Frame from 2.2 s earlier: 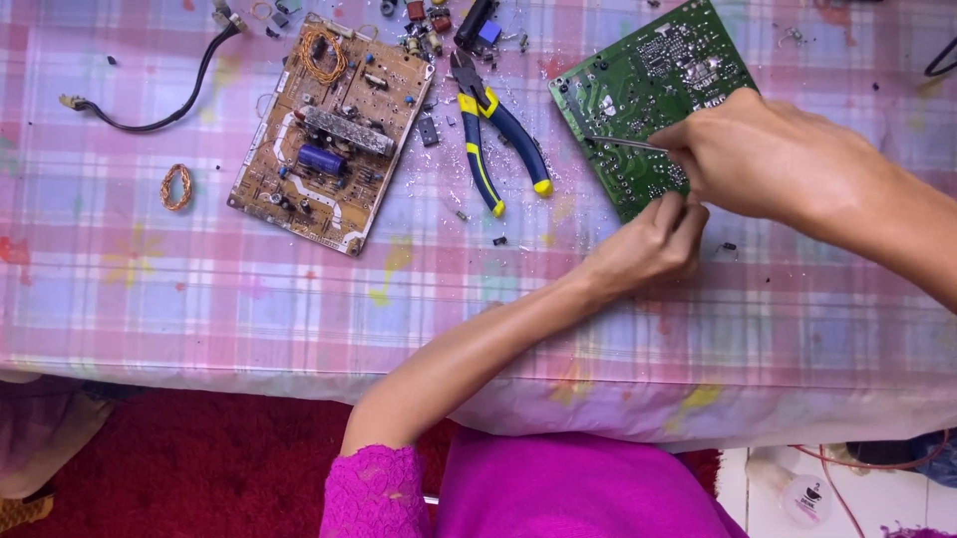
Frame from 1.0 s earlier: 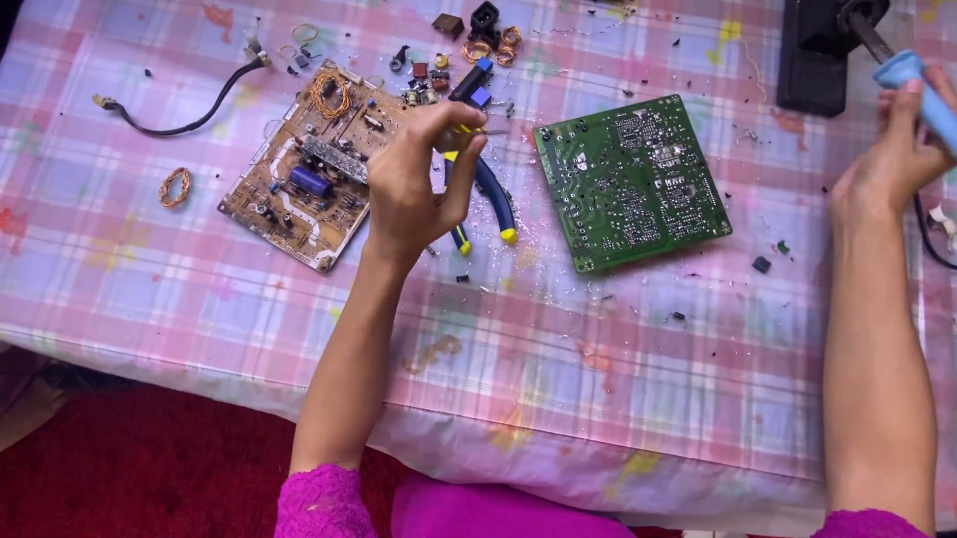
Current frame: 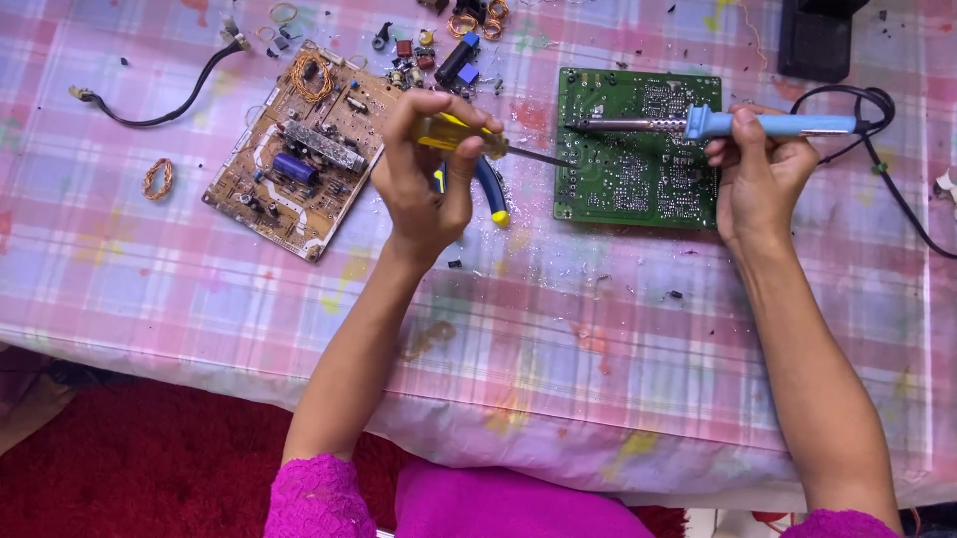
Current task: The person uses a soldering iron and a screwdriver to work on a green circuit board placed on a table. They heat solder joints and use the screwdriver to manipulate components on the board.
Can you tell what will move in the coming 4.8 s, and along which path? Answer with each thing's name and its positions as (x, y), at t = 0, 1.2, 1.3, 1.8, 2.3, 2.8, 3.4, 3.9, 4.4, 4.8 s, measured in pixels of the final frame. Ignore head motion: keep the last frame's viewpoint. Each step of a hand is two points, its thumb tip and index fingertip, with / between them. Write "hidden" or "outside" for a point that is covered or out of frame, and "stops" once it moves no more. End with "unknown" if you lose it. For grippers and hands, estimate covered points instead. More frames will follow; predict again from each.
light blue soldering iron: (715, 124) (713, 119) (711, 108) stops
left hand: (473, 137)/(449, 103) (495, 135)/(473, 103) (496, 135)/(475, 104) (491, 136)/(470, 99) (495, 135)/(469, 98) (481, 128)/(459, 90) (481, 123)/(456, 87) stops
right hand: (741, 110)/(733, 116) (738, 102)/(731, 113) (736, 89)/(732, 103) (734, 79)/(737, 92) (739, 80)/(742, 93) (741, 85)/(741, 96) stops

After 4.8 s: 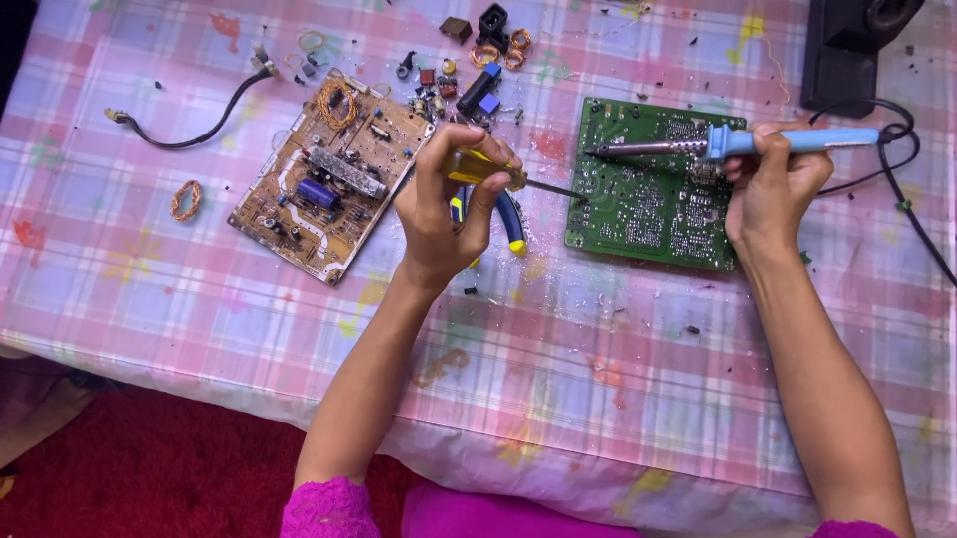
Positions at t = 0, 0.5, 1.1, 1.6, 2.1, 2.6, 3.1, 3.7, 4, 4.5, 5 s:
green circuit board with tan component side: (656, 184) (656, 184) (656, 184) (656, 184) (656, 184) (659, 191) (730, 102) (554, 107) (579, 106) (581, 122) (585, 119)
yellow-handled screwdriver: (514, 178) (526, 178) (516, 174) (515, 178) (589, 211) (779, 246) (926, 257) (740, 236) (722, 247) (707, 251) (696, 247)
light blue soldering iron: (731, 142) outside outside (933, 66) (908, 87) stops
left hand: (501, 165)/(479, 133) (507, 172)/(486, 139) (489, 159)/(467, 125) (494, 165)/(469, 141) (584, 246)/(569, 245) (682, 304)/(693, 281) (735, 159)/(729, 157) (496, 62)/(503, 59) (536, 99)/(530, 95) (538, 157)/(540, 129) (536, 171)/(530, 129)
right hand: (760, 128)/(763, 139) outside outside (923, 76)/(956, 63) (804, 205)/(827, 167) (775, 251)/(764, 239) (915, 256)/(904, 238) (747, 258)/(749, 231) (739, 270)/(726, 243) (729, 274)/(707, 241) (708, 264)/(686, 245)

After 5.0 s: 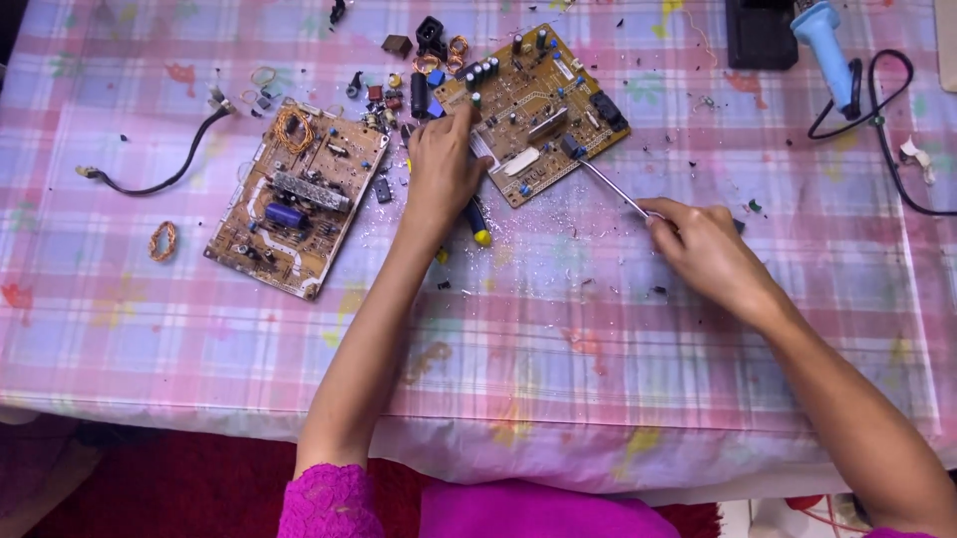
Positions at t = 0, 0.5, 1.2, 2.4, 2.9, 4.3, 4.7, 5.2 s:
green circuit board with tan component side: (531, 114) (532, 114) (530, 113) (532, 113) (534, 111) (545, 104) (548, 94) (575, 28)
yellow-handled screwdriver: (643, 212) (638, 217) (642, 205) (653, 188) (652, 183) (736, 171) (744, 171) (750, 168)
left hand: (489, 167)/(475, 129) (490, 165)/(476, 124) (489, 165)/(476, 125) (486, 163)/(472, 119) (485, 162)/(473, 119) (528, 175)/(520, 179) (532, 164)/(519, 174) (563, 42)/(579, 45)
right hand: (655, 226)/(635, 212) (636, 225)/(641, 230) (648, 212)/(643, 220) (662, 204)/(658, 187) (660, 205)/(657, 191) (739, 179)/(724, 178) (747, 181)/(730, 180) (754, 179)/(737, 176)

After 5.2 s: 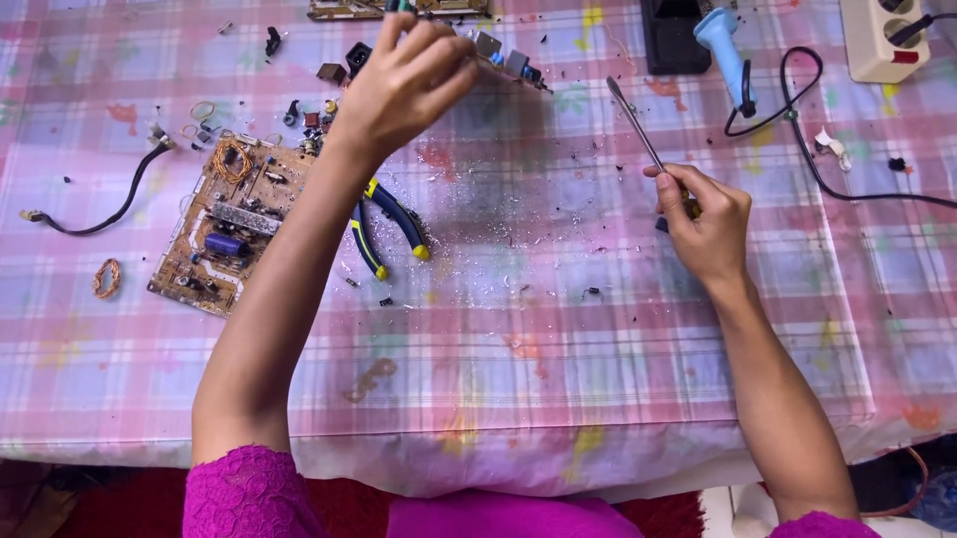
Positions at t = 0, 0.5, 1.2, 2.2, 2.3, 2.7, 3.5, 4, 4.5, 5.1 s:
green circuit board with tan component side: (476, 45) (460, 28) (433, 93) (444, 109) (449, 106) (512, 189) (504, 205) stops
yellow-handled screwdriver: (658, 164) (663, 177) (666, 294) (583, 294) (560, 295) (646, 256) (530, 228) (386, 153) (380, 161) (422, 188)
light blue soldering iron: (719, 36) (719, 36) (719, 36) (719, 36) (719, 36) (719, 36) (719, 36) (725, 28) (754, 61) (650, 109)
left hand: (466, 59)/(477, 61) (368, 0)/(385, 11) (337, 68)/(324, 38) (343, 85)/(327, 61) (352, 91)/(338, 64) (433, 153)/(429, 133) (562, 271)/(587, 266) (354, 158)/(335, 129) (340, 159)/(317, 143) (388, 195)/(365, 182)
right hand: (662, 175)/(649, 173) (652, 187)/(645, 182) (649, 286)/(671, 240) (566, 296)/(575, 251) (544, 303)/(551, 253) (638, 251)/(649, 217) (549, 195)/(534, 194) (701, 36)/(744, 25) (785, 51)/(788, 61) (675, 82)/(679, 100)

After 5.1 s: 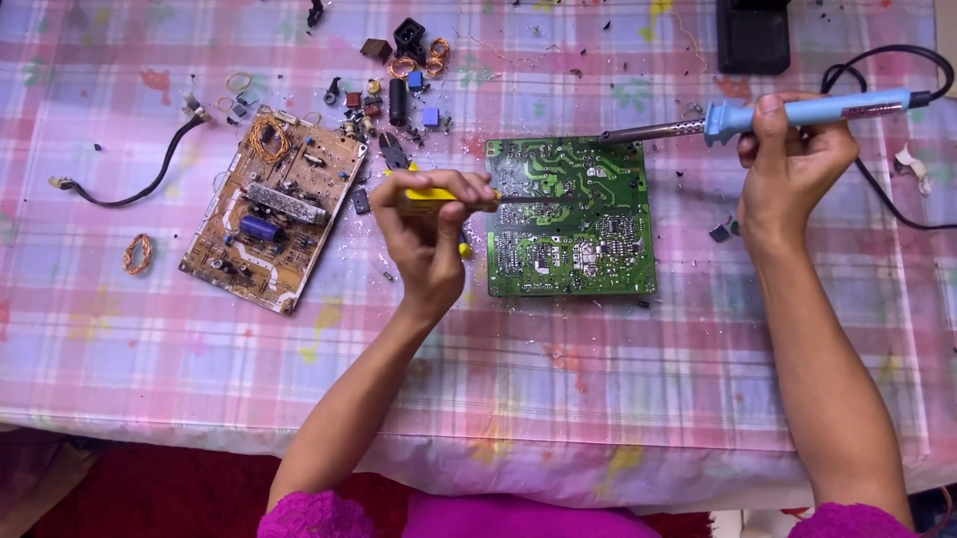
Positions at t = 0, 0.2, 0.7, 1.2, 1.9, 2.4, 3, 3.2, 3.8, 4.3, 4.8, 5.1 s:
green circuit board with tan component side: (570, 217) (570, 217) (570, 217) (570, 217) (560, 218) (548, 214) (551, 222) stops
light blue soldering iron: (736, 120) (730, 119) (731, 119) (733, 121) (738, 119) (741, 129) (741, 142) (740, 145) (738, 147) (731, 172) (738, 179) (737, 177)
left hand: (453, 204)/(429, 188) (471, 213)/(452, 199) (475, 217)/(455, 201) (473, 215)/(453, 200) (469, 209)/(447, 200) (464, 207)/(442, 203) (473, 212)/(448, 208) stops
right hand: (769, 92)/(767, 110) (764, 92)/(763, 111) (772, 92)/(769, 108) (766, 93)/(761, 121) (766, 102)/(764, 115) (768, 111)/(775, 120) (771, 123)/(773, 132) (771, 130)/(774, 137) (767, 129)/(764, 139) (759, 163)/(763, 169) (773, 168)/(772, 174) (773, 166)/(770, 171)

